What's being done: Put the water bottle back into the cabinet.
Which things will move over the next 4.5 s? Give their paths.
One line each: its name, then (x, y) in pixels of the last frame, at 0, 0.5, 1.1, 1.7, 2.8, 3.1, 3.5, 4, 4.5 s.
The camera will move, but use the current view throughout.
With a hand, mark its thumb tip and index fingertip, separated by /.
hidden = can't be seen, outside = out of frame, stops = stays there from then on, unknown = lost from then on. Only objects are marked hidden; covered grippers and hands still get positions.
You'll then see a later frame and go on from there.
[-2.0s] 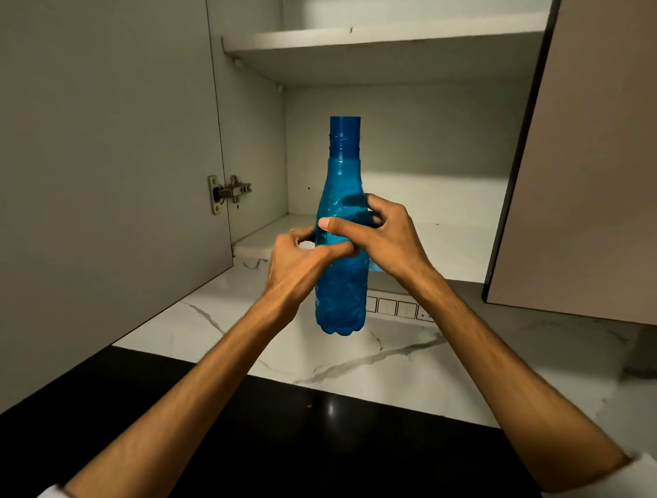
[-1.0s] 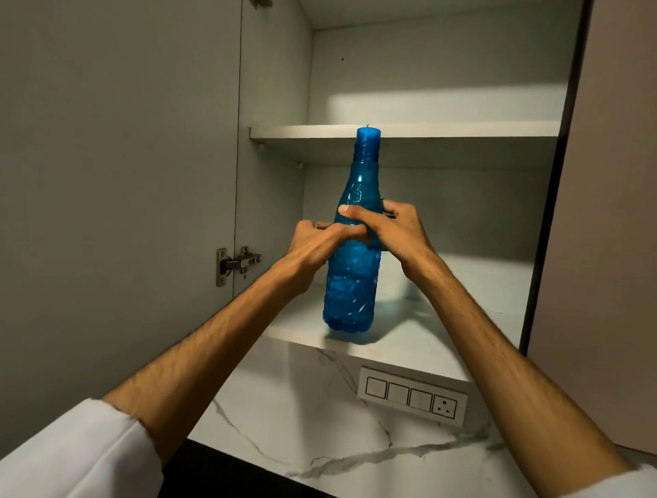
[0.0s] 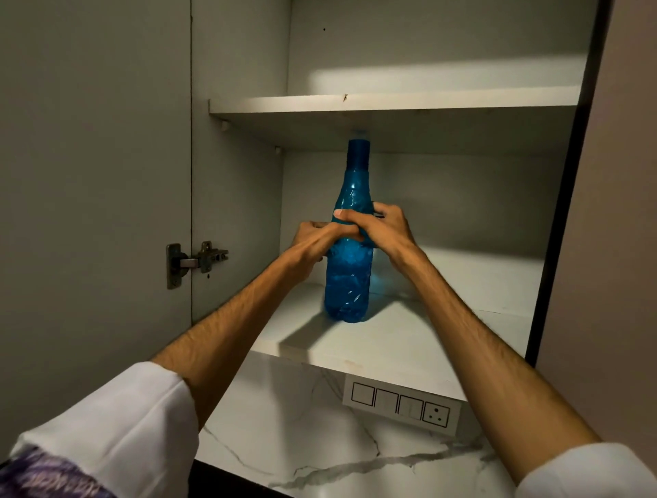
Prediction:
brown cabinet door with grey inner face: (94, 195) (94, 195) (94, 195) (94, 195) (94, 195) (94, 195) (94, 195) (94, 195) (85, 124)
left hand: (361, 231)/(342, 231) (361, 235)/(346, 236) (354, 253)/(333, 246) (338, 281)/(319, 261) outside/(131, 392) unknown
right hand: (338, 211)/(350, 211) (339, 216)/(352, 214) (351, 223)/(380, 215) (328, 225)/(357, 219) (21, 339)/(134, 293) outside unknown

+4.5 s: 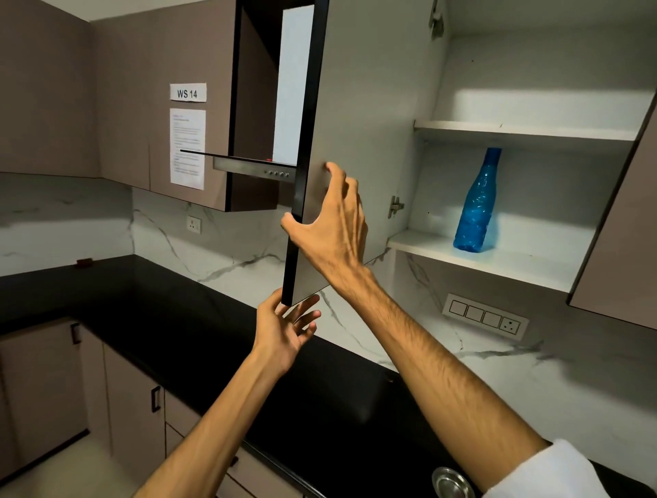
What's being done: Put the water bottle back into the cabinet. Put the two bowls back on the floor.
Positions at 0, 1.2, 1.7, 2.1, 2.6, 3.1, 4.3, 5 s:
brown cabinet door with grey inner face: (361, 133) (445, 166) (481, 173) (490, 177) (486, 180) (475, 186) (476, 196) (474, 261)
left hand: (290, 291)/(308, 294) (427, 319)/(430, 319) (493, 324)/(492, 323) (515, 320)/(518, 319) (530, 309)/(529, 310) (532, 300)/(523, 304) (528, 296)/(521, 298) (522, 344)/(515, 340)
right hand: (286, 210)/(329, 166) (458, 249)/(497, 204) (544, 262)/(605, 216) (572, 262)/(609, 227) (586, 255)/(615, 228) (585, 248)/(606, 225) (579, 252)/(598, 229) (549, 325)/(565, 307)

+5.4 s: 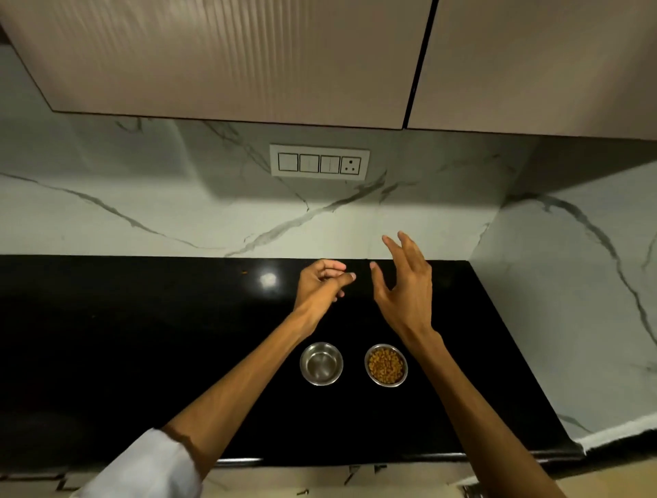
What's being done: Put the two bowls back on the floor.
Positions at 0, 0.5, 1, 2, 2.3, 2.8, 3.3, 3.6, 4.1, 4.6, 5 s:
steel bowl of water: (321, 363) (321, 363) (321, 363) (320, 364) (321, 364) (320, 365) (324, 368) (332, 373) (358, 397) (406, 443) outside
steel bowl of pet kibble: (386, 366) (386, 366) (386, 366) (386, 366) (385, 365) (386, 366) (395, 370) (406, 383) (442, 437) outside outside
left hand: (352, 276)/(345, 271) (341, 323)/(334, 318) (319, 357)/(316, 352) (307, 375)/(308, 378) (306, 376)/(309, 379) (306, 378)/(310, 379) (308, 382)/(314, 381) (314, 384)/(318, 386) (339, 401)/(341, 406) (385, 438)/(384, 444) (443, 493)/outside
right hand: (374, 264)/(387, 237) (387, 324)/(397, 305) (399, 359)/(407, 344) (403, 377)/(403, 373) (403, 379)/(403, 373) (403, 378)/(403, 373) (411, 384)/(410, 379) (422, 401)/(422, 395) (457, 465)/(457, 456) outside outside

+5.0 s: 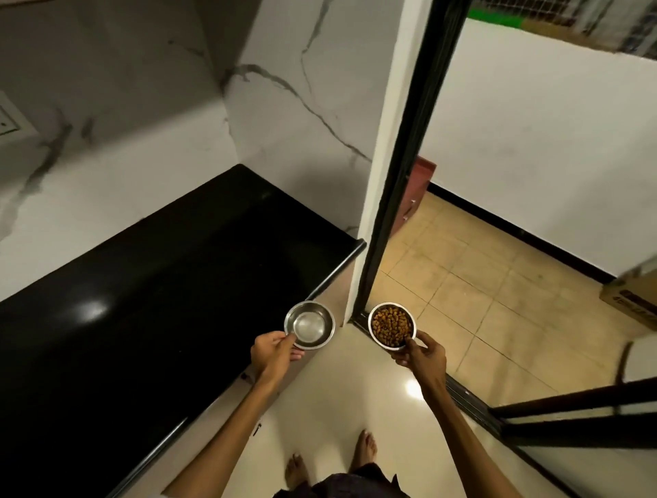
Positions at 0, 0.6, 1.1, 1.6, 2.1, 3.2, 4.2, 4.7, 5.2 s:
steel bowl of water: (309, 324) (404, 307) (457, 295) (471, 278) (470, 264) (467, 283) (441, 306) (433, 314) (425, 320)
steel bowl of pet kibble: (392, 327) (474, 319) (521, 321) (526, 318) (515, 300) (497, 314) (472, 329) (459, 337) (451, 345)
left hand: (292, 335)/(295, 345) (389, 313)/(391, 321) (440, 297)/(443, 305) (455, 277)/(456, 283) (458, 260)/(454, 265) (456, 281)/(455, 284) (431, 303)/(431, 306) (423, 312)/(424, 314) (416, 318)/(418, 319)
right hand: (411, 343)/(406, 334) (497, 336)/(494, 326) (543, 336)/(540, 328) (544, 331)/(545, 326) (532, 309)/(534, 309) (510, 320)/(513, 318) (482, 335)/(484, 330) (468, 343)/(469, 339) (459, 350)/(462, 347)

